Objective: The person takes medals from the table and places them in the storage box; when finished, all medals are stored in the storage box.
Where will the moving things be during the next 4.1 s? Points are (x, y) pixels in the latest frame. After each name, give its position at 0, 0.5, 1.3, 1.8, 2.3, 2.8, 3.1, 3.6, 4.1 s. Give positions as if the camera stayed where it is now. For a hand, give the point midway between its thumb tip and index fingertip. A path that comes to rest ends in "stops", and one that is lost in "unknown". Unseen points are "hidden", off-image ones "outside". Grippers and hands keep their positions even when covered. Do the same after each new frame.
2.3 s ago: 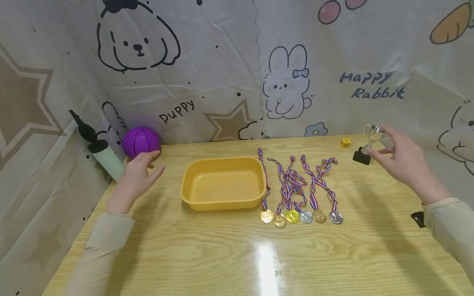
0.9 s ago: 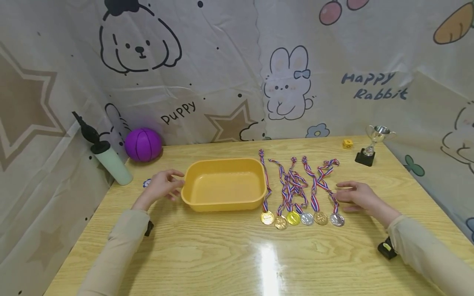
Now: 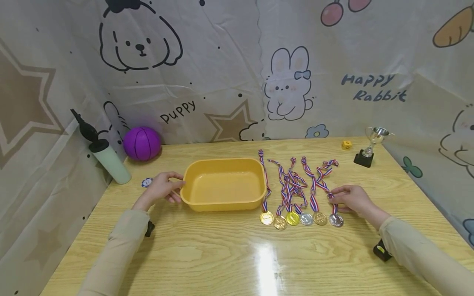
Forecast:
silver medal with striped ribbon: (336, 220) (337, 219) (329, 195) (323, 185) (291, 179) (253, 165) (234, 172) (218, 189) (217, 199)
right hand: (327, 195) (328, 192) (332, 175) (321, 156) (286, 150) (248, 132) (230, 142) (218, 163) (218, 176)

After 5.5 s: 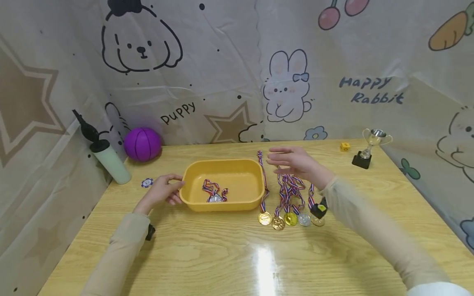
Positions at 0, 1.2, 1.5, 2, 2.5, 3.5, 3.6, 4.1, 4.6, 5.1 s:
bronze medal with striped ribbon: (318, 220) (318, 220) (317, 219) (317, 219) (318, 220) (319, 217) (318, 216) (317, 213) (315, 195) (300, 188)
right hand: (269, 154) (309, 191) (307, 193) (307, 193) (308, 193) (312, 191) (312, 190) (314, 187) (311, 169) (296, 161)

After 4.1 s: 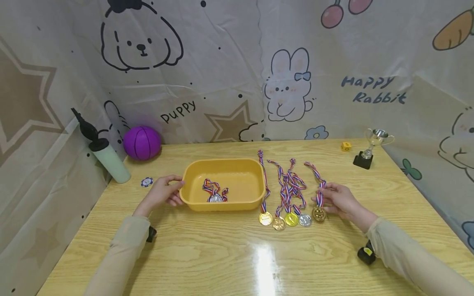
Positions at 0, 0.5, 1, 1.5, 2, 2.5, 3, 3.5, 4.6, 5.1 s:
bronze medal with striped ribbon: (318, 214) (317, 195) (303, 189) (267, 178) (236, 188) (219, 191) (227, 194) (229, 198) stops
right hand: (315, 187) (313, 169) (298, 161) (262, 151) (233, 161) (215, 166) (224, 170) (226, 174) (233, 174) (268, 170)

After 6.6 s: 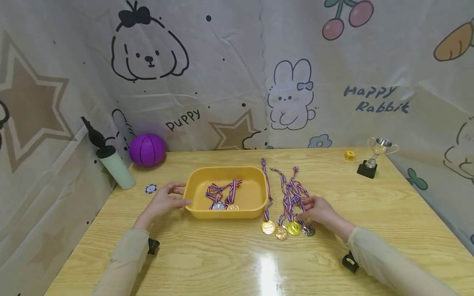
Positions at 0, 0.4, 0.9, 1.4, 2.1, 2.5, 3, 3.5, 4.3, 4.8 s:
silver medal with striped ribbon: (308, 230) (309, 229) (309, 227) (310, 226) (311, 223) (307, 222) (305, 212) (305, 194) (261, 186) (236, 197)
right hand: (298, 210) (299, 210) (301, 208) (301, 209) (302, 206) (302, 204) (303, 194) (303, 175) (259, 166) (235, 178)

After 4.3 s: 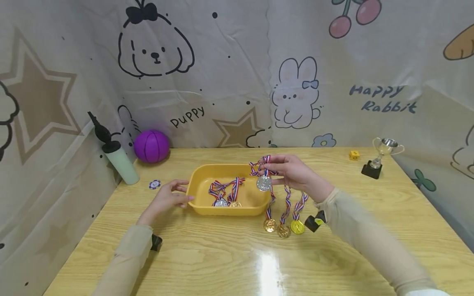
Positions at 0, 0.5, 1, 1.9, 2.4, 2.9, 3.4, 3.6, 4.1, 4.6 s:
silver medal with striped ribbon: (264, 183) (239, 194) (240, 201) (243, 204) stops
right hand: (262, 164) (238, 176) (237, 187) (240, 189) (256, 175) (297, 191) (303, 206) (300, 206) (294, 205) (294, 204)

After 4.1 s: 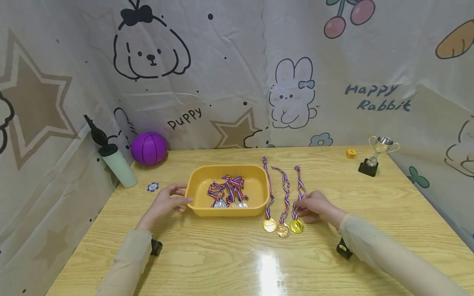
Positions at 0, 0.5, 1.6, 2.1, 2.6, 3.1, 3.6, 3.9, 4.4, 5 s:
yellow-gold medal with striped ribbon: (297, 226) (296, 226) (296, 227) (300, 225) (302, 221) (300, 196) (271, 180) (252, 183) (248, 195) (253, 202)
right hand: (292, 205) (292, 204) (293, 203) (299, 199) (302, 194) (301, 169) (271, 149) (253, 152) (248, 168) (243, 183)

